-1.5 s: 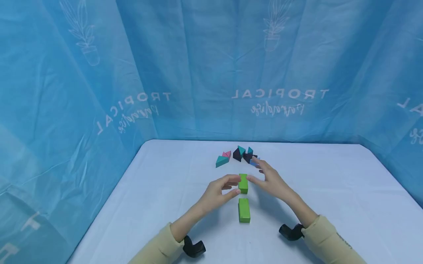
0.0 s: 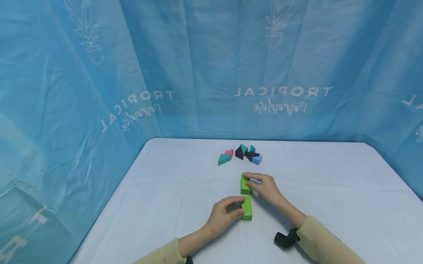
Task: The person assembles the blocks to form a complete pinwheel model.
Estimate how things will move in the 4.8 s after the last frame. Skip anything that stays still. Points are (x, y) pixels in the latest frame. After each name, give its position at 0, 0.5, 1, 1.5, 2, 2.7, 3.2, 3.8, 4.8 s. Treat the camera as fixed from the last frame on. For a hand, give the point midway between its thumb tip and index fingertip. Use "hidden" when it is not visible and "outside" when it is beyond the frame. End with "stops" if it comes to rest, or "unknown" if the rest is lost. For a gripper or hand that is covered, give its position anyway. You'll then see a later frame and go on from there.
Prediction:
left hand: (239, 203) (241, 203) (241, 203) (241, 204) (239, 192) (242, 196) (242, 196) unknown
right hand: (239, 178) (238, 182) (239, 184) (239, 185) (249, 162) (257, 154) (255, 157) (253, 158) (249, 155)

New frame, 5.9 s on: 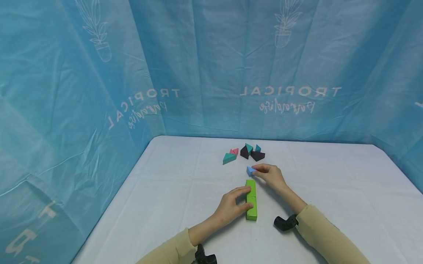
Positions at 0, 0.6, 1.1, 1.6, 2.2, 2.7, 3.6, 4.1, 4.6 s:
right hand: (248, 169) (245, 168) (244, 173) (243, 174) (252, 153) (254, 150) (252, 155) (251, 153) (251, 151)

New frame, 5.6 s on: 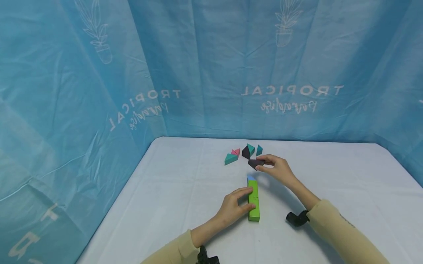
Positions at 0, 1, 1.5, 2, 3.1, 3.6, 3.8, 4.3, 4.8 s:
black triangular block: (255, 164) (258, 172) (258, 173) (256, 176) stops
right hand: (251, 162) (255, 169) (255, 169) (253, 172) (252, 173) (252, 173) (251, 172) (256, 153) (256, 141)

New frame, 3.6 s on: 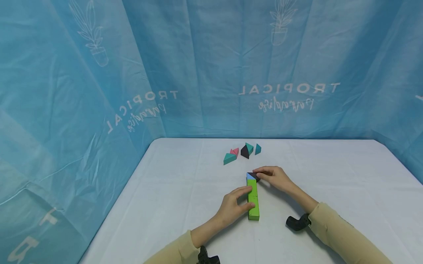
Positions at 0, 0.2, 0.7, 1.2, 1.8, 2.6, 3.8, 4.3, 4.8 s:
small dark teal triangular block: (258, 149) (258, 149) (258, 149) (258, 149) (257, 149) (257, 149) (254, 152) (249, 159) (250, 165)
right hand: (250, 172) (250, 171) (254, 152) (254, 140) (255, 144) (252, 146) (250, 147) (245, 155) (246, 160)

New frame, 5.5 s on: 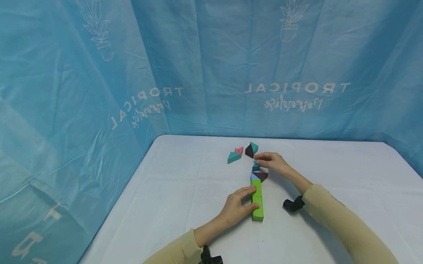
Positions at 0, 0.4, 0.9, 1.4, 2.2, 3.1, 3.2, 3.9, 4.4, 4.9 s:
right hand: (251, 159) (250, 162) (250, 164) (250, 166) (254, 146) (249, 144) (249, 144) (245, 147) (244, 146) (247, 144)

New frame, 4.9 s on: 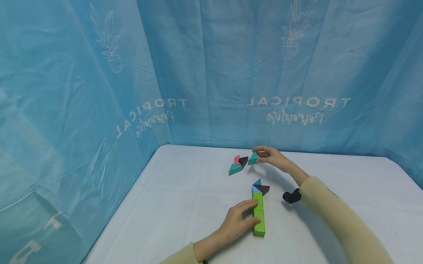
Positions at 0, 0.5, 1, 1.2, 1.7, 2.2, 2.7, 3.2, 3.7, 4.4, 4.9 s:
large turquoise triangular block: (253, 159) (253, 165) (255, 173) (255, 173) (254, 174) (256, 175) stops
right hand: (249, 154) (249, 161) (250, 168) (250, 168) (249, 168) (249, 170) (250, 172) (253, 163) (260, 182) (255, 204) (255, 206)

